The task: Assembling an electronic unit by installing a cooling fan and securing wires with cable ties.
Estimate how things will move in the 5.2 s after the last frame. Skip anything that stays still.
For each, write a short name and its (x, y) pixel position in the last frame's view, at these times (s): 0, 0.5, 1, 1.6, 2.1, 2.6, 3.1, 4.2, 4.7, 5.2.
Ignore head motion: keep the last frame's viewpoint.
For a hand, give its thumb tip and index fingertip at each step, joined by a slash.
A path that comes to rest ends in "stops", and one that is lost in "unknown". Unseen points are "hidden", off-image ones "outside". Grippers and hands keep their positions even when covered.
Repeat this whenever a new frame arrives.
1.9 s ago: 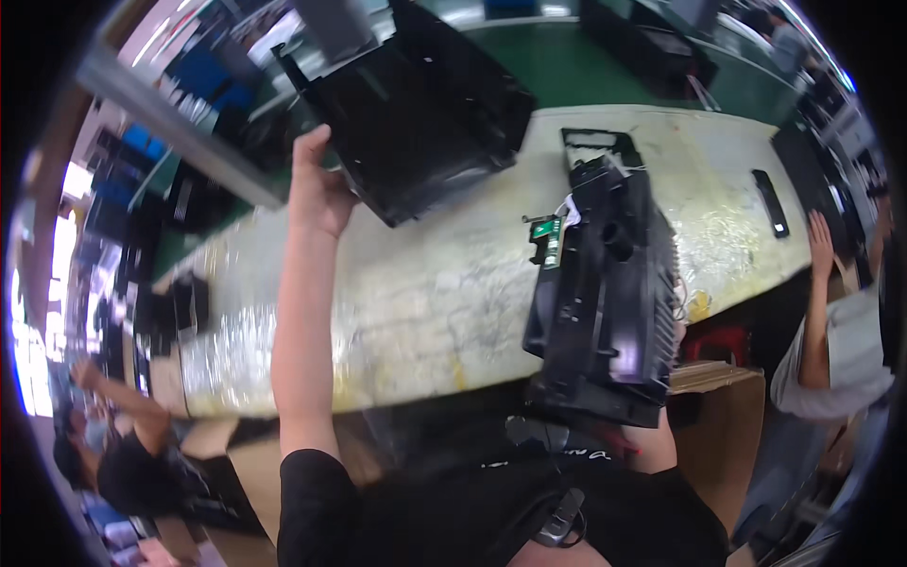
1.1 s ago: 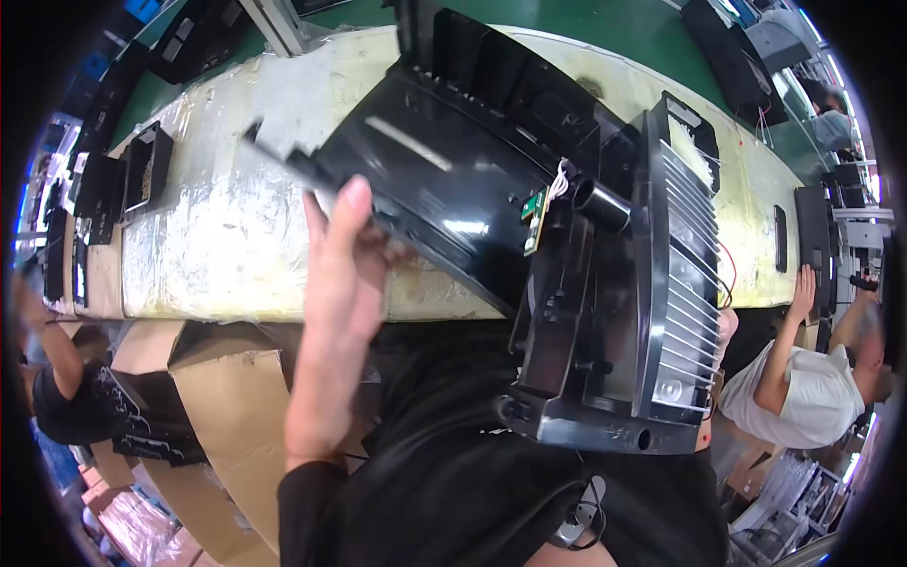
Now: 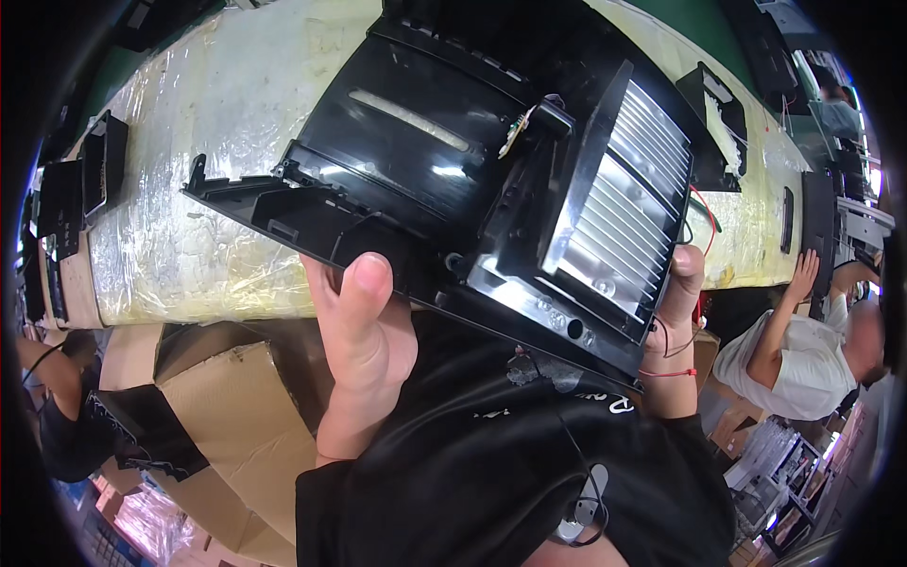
black plastic housing shell: (432, 170) (425, 175) (430, 162) (461, 164) (457, 166) (496, 172) (669, 182) outside outside outside
fan and heatsink module: (588, 227) (577, 217) (563, 205) (486, 148) (465, 127) (508, 142) (699, 155) outside outside outside
left hand: (374, 259)/(338, 183) (357, 254)/(333, 174) (288, 168)/(338, 139) (295, 216)/(328, 153) (371, 235)/(378, 170) (379, 222)/(384, 149) (513, 45)/(551, 20) outside outside unknown
right hand: (668, 245)/(608, 193) (656, 244)/(602, 187) (625, 227)/(565, 238) (656, 335)/(617, 296) (734, 208)/(717, 177) (628, 61)/(577, 63) (764, 105)/(705, 64) outside (728, 11)/(710, 5) (758, 24)/(748, 9)

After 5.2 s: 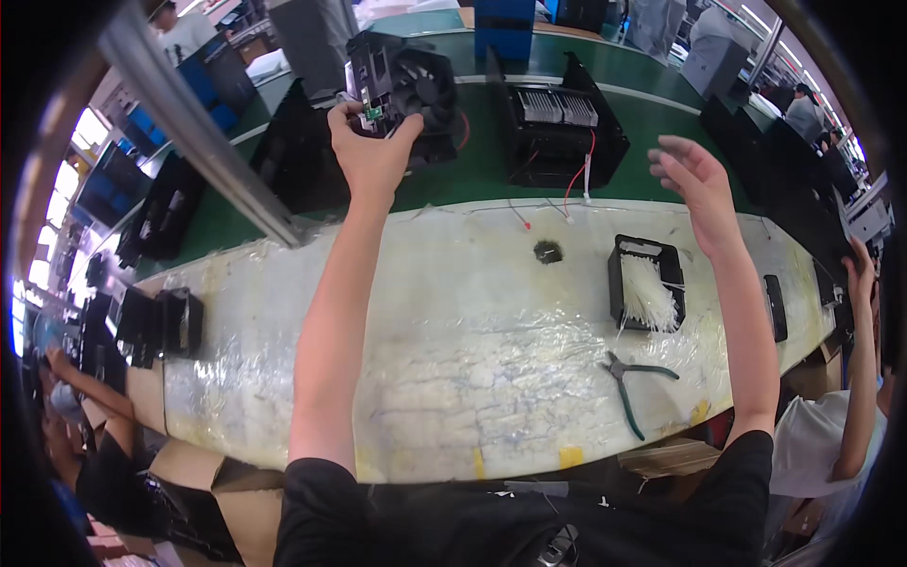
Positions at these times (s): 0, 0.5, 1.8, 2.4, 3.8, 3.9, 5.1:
fan and heatsink module: (404, 96) (469, 410) (524, 399) (446, 375) (455, 392) stops
white cable tie: hidden hidden hidden (633, 324) (374, 363) (375, 363) (385, 406)
left hand: (409, 120)/(353, 113) (438, 476)/(368, 422) (413, 455)/(416, 426) (374, 380)/(368, 357) (386, 407)/(392, 389) (387, 407)/(393, 389) (396, 433)/(384, 401)
right hand: (659, 157)/(652, 140) (502, 497)/(416, 256) (529, 420)/(550, 290) (636, 319)/(630, 291) (362, 344)/(364, 336) (362, 345)/(364, 337) (387, 405)/(405, 392)

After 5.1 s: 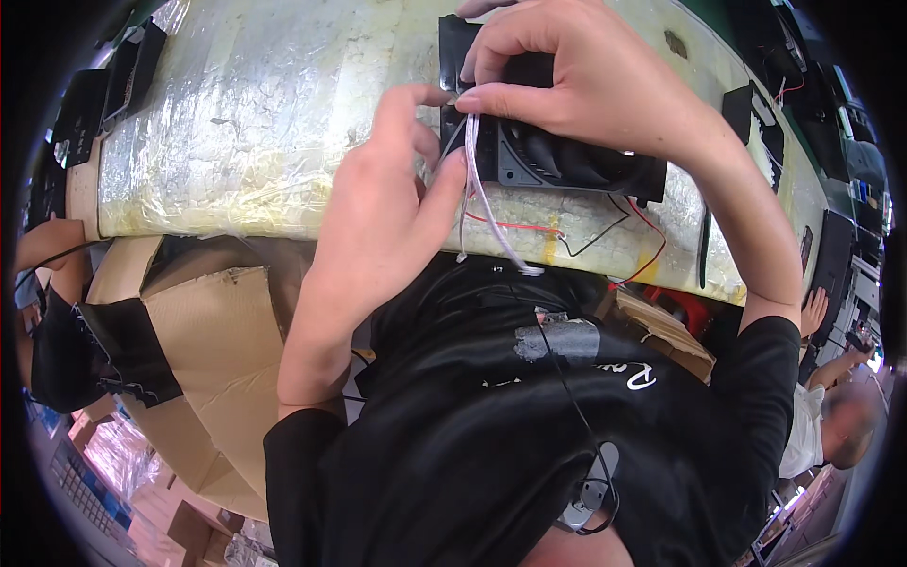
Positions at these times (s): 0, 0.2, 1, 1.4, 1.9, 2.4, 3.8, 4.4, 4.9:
green-handled cutting pliers: (704, 244) (704, 244) (704, 244) (704, 244) (704, 244) (704, 244) hidden (739, 241) (554, 132)
white cable tie: (456, 102) (459, 123) (472, 97) (475, 95) (473, 95) (472, 96) (455, 117) (447, 102) (462, 101)
left hand: (449, 158)/(443, 104) (445, 147)/(446, 91) (462, 119)/(466, 102) (464, 115)/(458, 96) (481, 107)/(462, 82) (483, 110)/(458, 76) (449, 128)/(464, 107) (439, 101)/(434, 90) (452, 101)/(450, 96)
right hand: (482, 88)/(516, 78) (488, 91)/(516, 84) (498, 76)/(497, 88) (500, 76)/(489, 83) (505, 85)/(503, 84) (507, 96)/(518, 94) (662, 143)/(667, 114) (721, 243)/(737, 224) (623, 162)/(565, 80)

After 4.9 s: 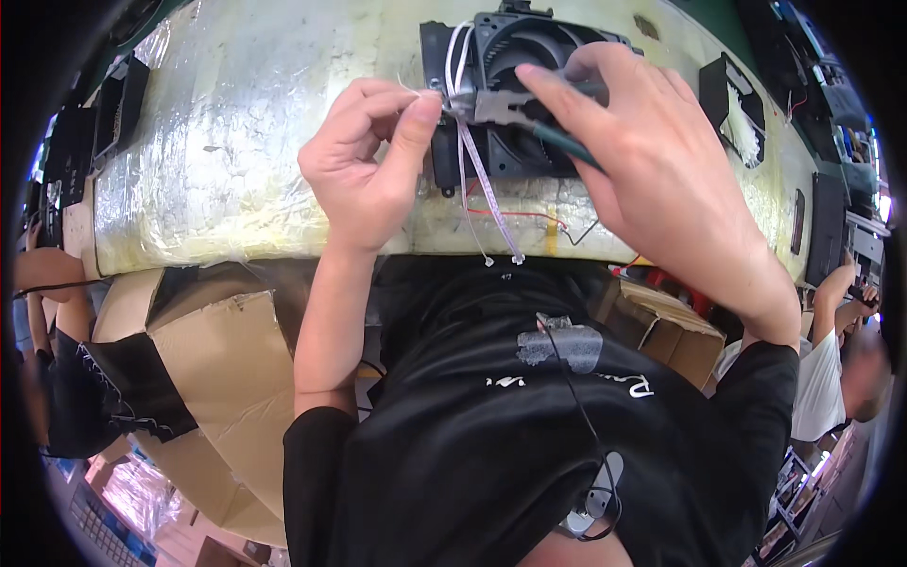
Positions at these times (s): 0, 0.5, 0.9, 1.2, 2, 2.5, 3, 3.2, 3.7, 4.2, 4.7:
fan and heatsink module: (527, 92) (527, 92) (527, 92) (527, 92) (528, 114) (537, 118) (524, 122) (514, 119) (675, 222) (736, 262) (729, 247)
black plastic housing shell: hidden outside outside outside outside outside outside outside outside (483, 78) (477, 104)
green-handled cutting pliers: (531, 120) (504, 113) (517, 142) (559, 136) (702, 167) stops
white cable tie: (439, 105) (448, 103) (456, 126) (344, 114) hidden hidden hidden hidden hidden hidden hidden
left hand: (429, 105)/(427, 101) (436, 92)/(432, 92) (448, 110)/(440, 111) (379, 95)/(390, 98) (385, 291)/(382, 267) outside unknown
right hand: (604, 142)/(534, 69) (575, 137)/(535, 84) (591, 173)/(547, 118) (609, 166)/(564, 111) (577, 204)/(568, 141) (541, 182)/(517, 115) (520, 196)/(505, 119) (517, 181)/(500, 114) (667, 296)/(721, 213) (769, 307)/(753, 252) (750, 291)/(717, 225)

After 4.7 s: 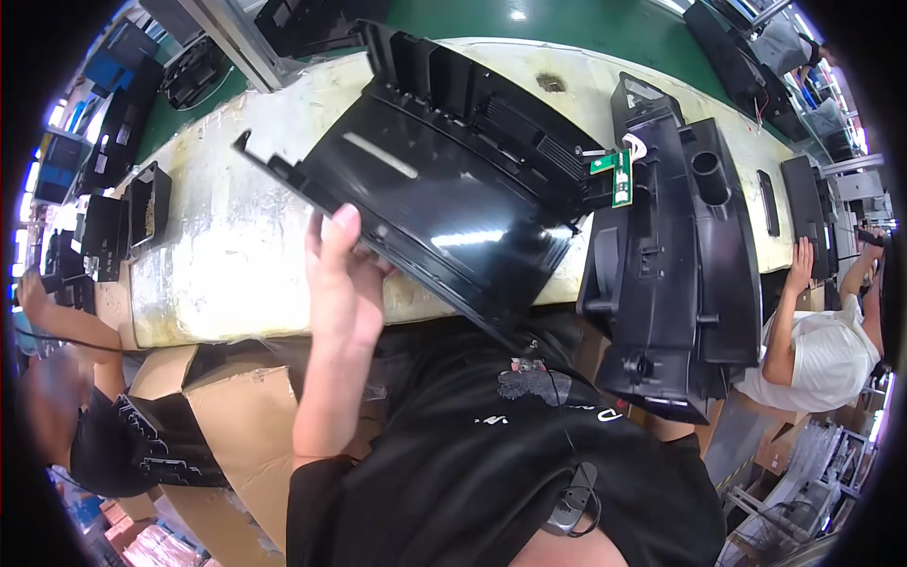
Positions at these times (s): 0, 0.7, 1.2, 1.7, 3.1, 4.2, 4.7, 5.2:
fan and heatsink module: (673, 255) (542, 245) (511, 225) (509, 218) (466, 166) outside outside outside
black plastic housing shell: (439, 191) (421, 182) (417, 180) (408, 176) (458, 196) outside (583, 4) (593, 5)
black plastic housing shell: (315, 23) (315, 23) (315, 23) (315, 23) (315, 23) (315, 23) (315, 23) outside
left hand: (348, 204)/(351, 184) (340, 200)/(328, 187) (347, 210)/(335, 187) (342, 214)/(333, 180) (313, 125)/(334, 124) outside outside outside
right hand: (711, 290)/(664, 240) (665, 248)/(585, 222) (639, 231)/(545, 210) (605, 233)/(535, 204) (582, 309)/(570, 264) outside outside (689, 8)/(680, 4)

